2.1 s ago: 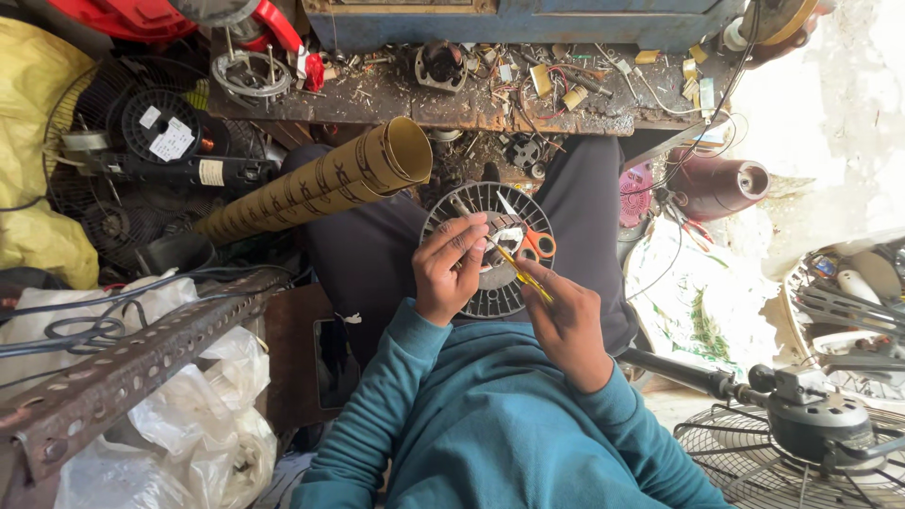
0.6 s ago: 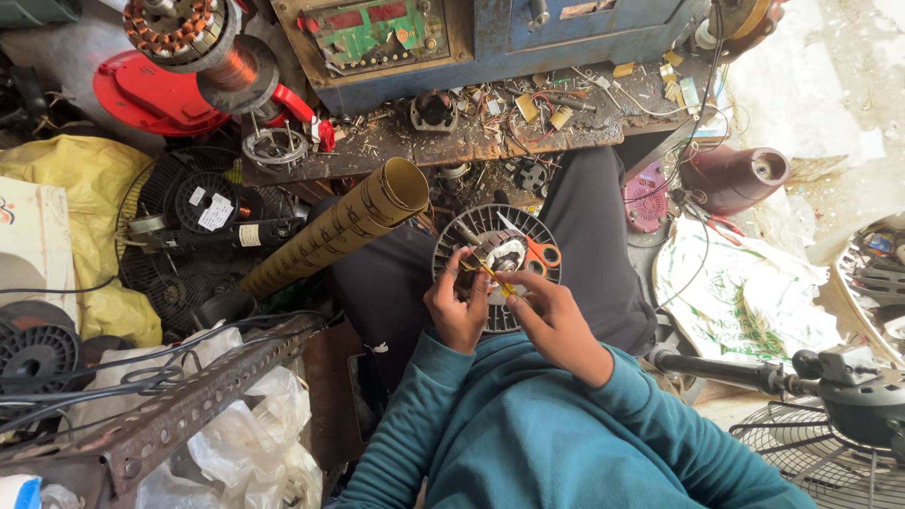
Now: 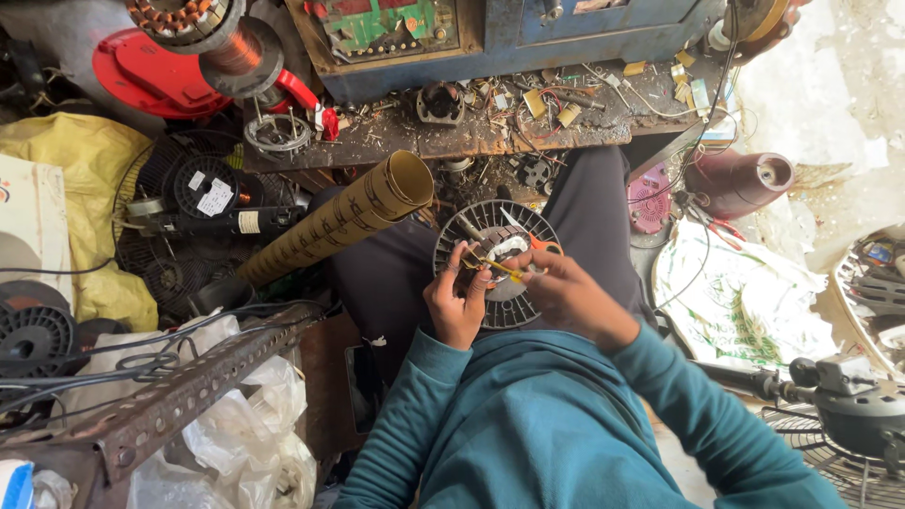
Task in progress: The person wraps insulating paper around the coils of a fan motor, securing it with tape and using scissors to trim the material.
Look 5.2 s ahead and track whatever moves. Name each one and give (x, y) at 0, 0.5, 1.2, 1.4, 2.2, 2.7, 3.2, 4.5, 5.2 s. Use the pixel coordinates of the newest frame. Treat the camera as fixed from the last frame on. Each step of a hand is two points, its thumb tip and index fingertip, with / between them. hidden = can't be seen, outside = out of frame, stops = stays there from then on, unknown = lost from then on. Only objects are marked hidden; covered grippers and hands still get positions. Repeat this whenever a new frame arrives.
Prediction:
yellow-handled screwdriver: (509, 271) (511, 276) (503, 276) (503, 275) (522, 278) (511, 282) (504, 294) (520, 283) (506, 283)
left hand: (487, 270)/(466, 242) (491, 270)/(469, 241) (483, 268)/(457, 234) (484, 266)/(463, 236) (486, 262)/(472, 240) (484, 267)/(469, 244) (483, 268)/(469, 247) (483, 269)/(471, 245) (474, 257)/(473, 252)
right hand: (521, 279)/(503, 273) (522, 287)/(503, 274) (518, 294)/(503, 275) (515, 293)/(500, 272) (535, 294)/(518, 270) (528, 298)/(512, 274) (523, 305)/(505, 287) (533, 300)/(514, 277) (523, 293)/(500, 275)

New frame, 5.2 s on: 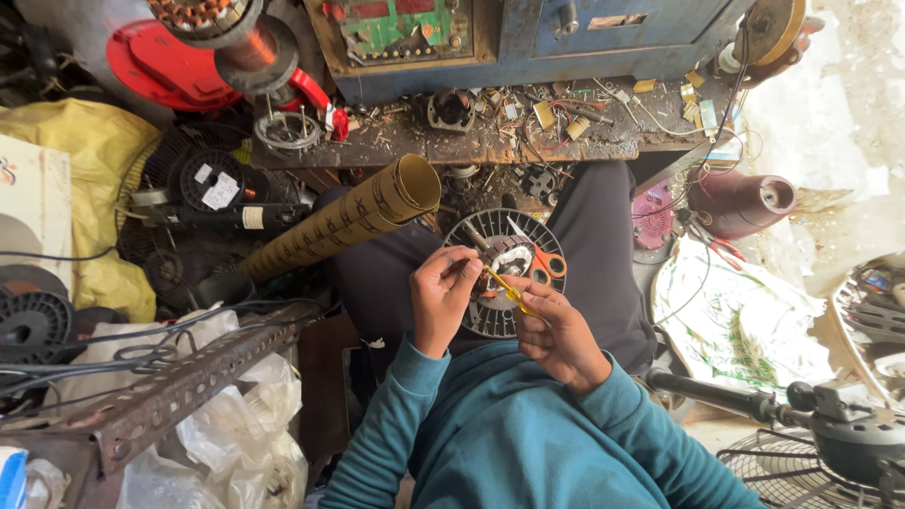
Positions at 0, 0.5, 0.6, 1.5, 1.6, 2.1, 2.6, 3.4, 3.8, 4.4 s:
yellow-handled screwdriver: (508, 288) (501, 281) (500, 280) (492, 269) (500, 280) (499, 284) (491, 284) (494, 296) (503, 290) (501, 304)
right hand: (524, 299)/(502, 280) (511, 292)/(497, 274) (510, 293)/(494, 277) (507, 296)/(494, 270) (506, 296)/(494, 276) (502, 295)/(495, 282) (493, 299)/(495, 273) (488, 313)/(491, 286) (504, 305)/(501, 285) (497, 319)/(494, 289)

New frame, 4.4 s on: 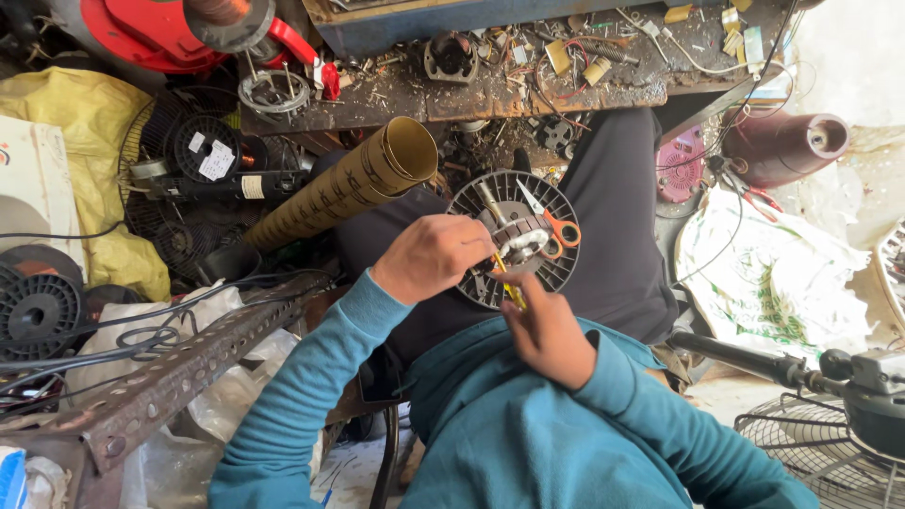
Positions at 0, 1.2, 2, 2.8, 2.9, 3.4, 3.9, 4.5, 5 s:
yellow-handled screwdriver: (508, 284) (504, 276) (508, 255) (507, 269) (512, 274) (504, 266) (502, 266) (500, 269) (508, 279)
right hand: (504, 300)/(500, 268) (503, 301)/(500, 276) (526, 265)/(516, 260) (515, 280)/(508, 267) (512, 288)/(507, 272) (513, 279)/(506, 264) (514, 276)/(505, 265) (511, 288)/(502, 269) (504, 298)/(497, 273)

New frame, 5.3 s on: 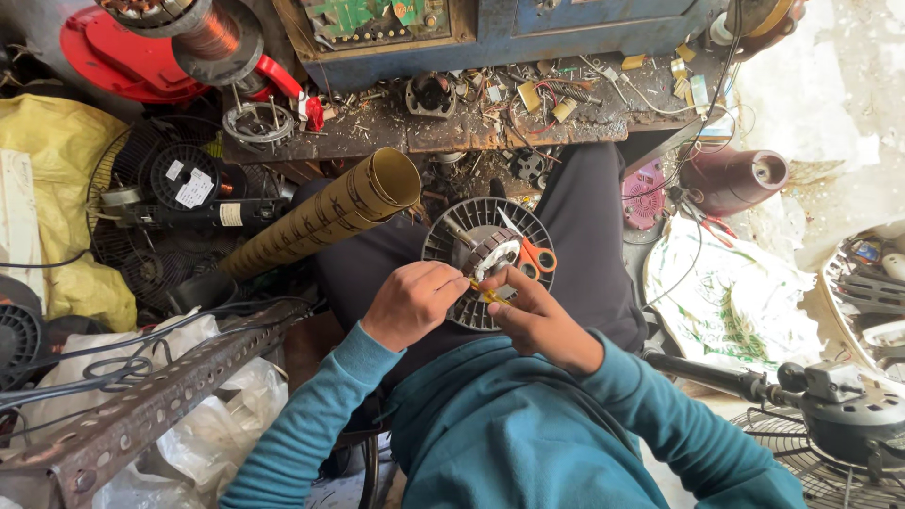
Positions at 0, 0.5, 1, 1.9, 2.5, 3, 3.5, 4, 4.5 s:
fan motor stator with shaft: (491, 256) (491, 254) (489, 257) (485, 261) (480, 257) (477, 258) (453, 262) (458, 261) (468, 265)
yellow-handled screwdriver: (489, 294) (483, 292) (484, 306) (520, 231) (527, 232) (517, 232) (481, 233) (491, 249) (511, 265)
left hand: (454, 288)/(462, 281) (449, 288)/(460, 282) (450, 293)/(457, 284) (473, 282)/(430, 237) (469, 262)/(441, 236) (468, 264)/(439, 237) (463, 272)/(427, 242) (460, 272)/(440, 245) (471, 281)/(463, 268)
right hand: (490, 310)/(485, 291) (484, 311)/(480, 290) (478, 321)/(474, 295) (525, 246)/(518, 223) (531, 236)/(529, 220) (526, 251)/(518, 223) (478, 261)/(462, 247) (476, 259)/(464, 246) (485, 271)/(474, 253)

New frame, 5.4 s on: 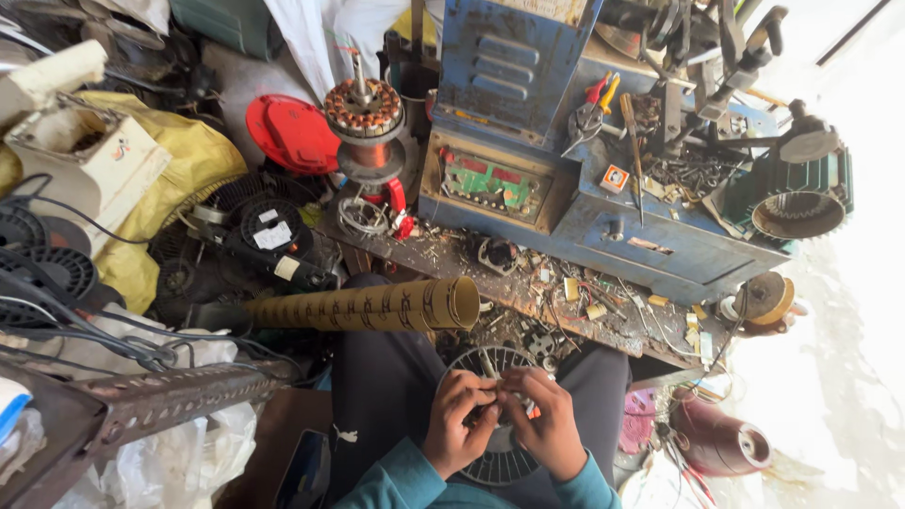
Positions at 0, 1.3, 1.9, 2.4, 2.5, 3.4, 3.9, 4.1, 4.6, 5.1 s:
fan motor stator with shaft: (498, 400) (501, 385) (503, 392) (503, 386) (502, 384) (499, 394) (499, 394) (499, 394) (502, 391) (495, 382)
left hand: (495, 406)/(490, 400) (501, 383)/(501, 376) (502, 385)/(501, 381) (502, 386)/(502, 381) (503, 387)/(502, 382) (502, 389)/(499, 386) (501, 389)/(499, 386) (501, 388)/(499, 384) (500, 406)/(500, 393) (489, 393)/(479, 357)
right hand: (504, 396)/(505, 386) (517, 382)/(513, 370) (506, 386)/(510, 374) (507, 389)/(511, 374) (507, 389)/(511, 371) (504, 389)/(510, 377) (503, 388)/(510, 378) (504, 388)/(510, 379) (519, 403)/(535, 362) (518, 407)/(513, 366)

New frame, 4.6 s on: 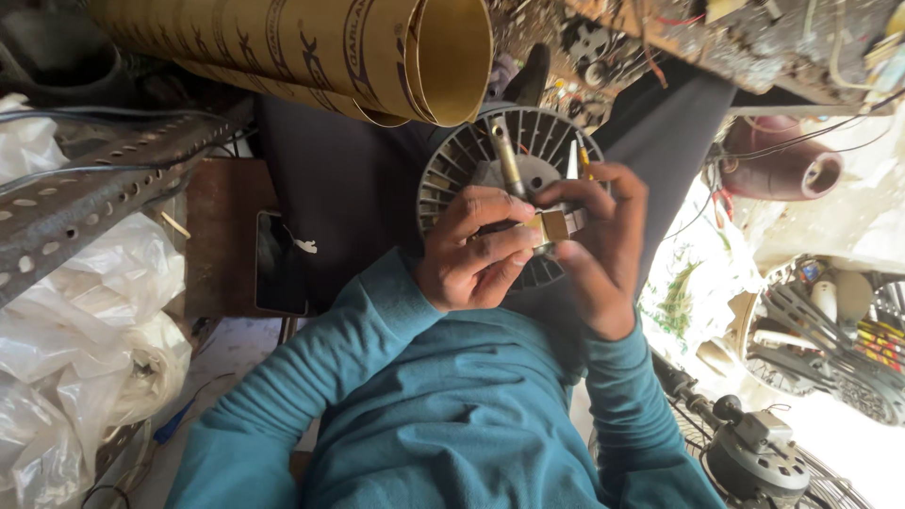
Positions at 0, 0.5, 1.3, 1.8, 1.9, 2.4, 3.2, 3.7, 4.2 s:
fan motor stator with shaft: (534, 226) (523, 212) (524, 212) (526, 213) (525, 204) (518, 202) (522, 215) (525, 211) (528, 211)
yellow-handled screwdriver: (585, 167) (586, 161) (578, 153) (581, 154) (580, 142) (577, 141) (587, 212) (569, 269) (566, 271)
left hand: (527, 247)/(530, 231) (512, 229)/(501, 180) (520, 223)/(494, 149) (523, 222)/(500, 147) (520, 220)/(498, 141) (525, 214)/(505, 136) (518, 229)/(507, 167) (521, 227)/(520, 180) (523, 225)/(522, 182)
right hand: (559, 246)/(598, 173) (556, 246)/(559, 184) (555, 240)/(566, 157) (553, 239)/(571, 157) (552, 230)/(570, 160) (531, 217)/(559, 180) (592, 241)/(609, 210) (601, 307)/(613, 284) (596, 315)/(600, 293)

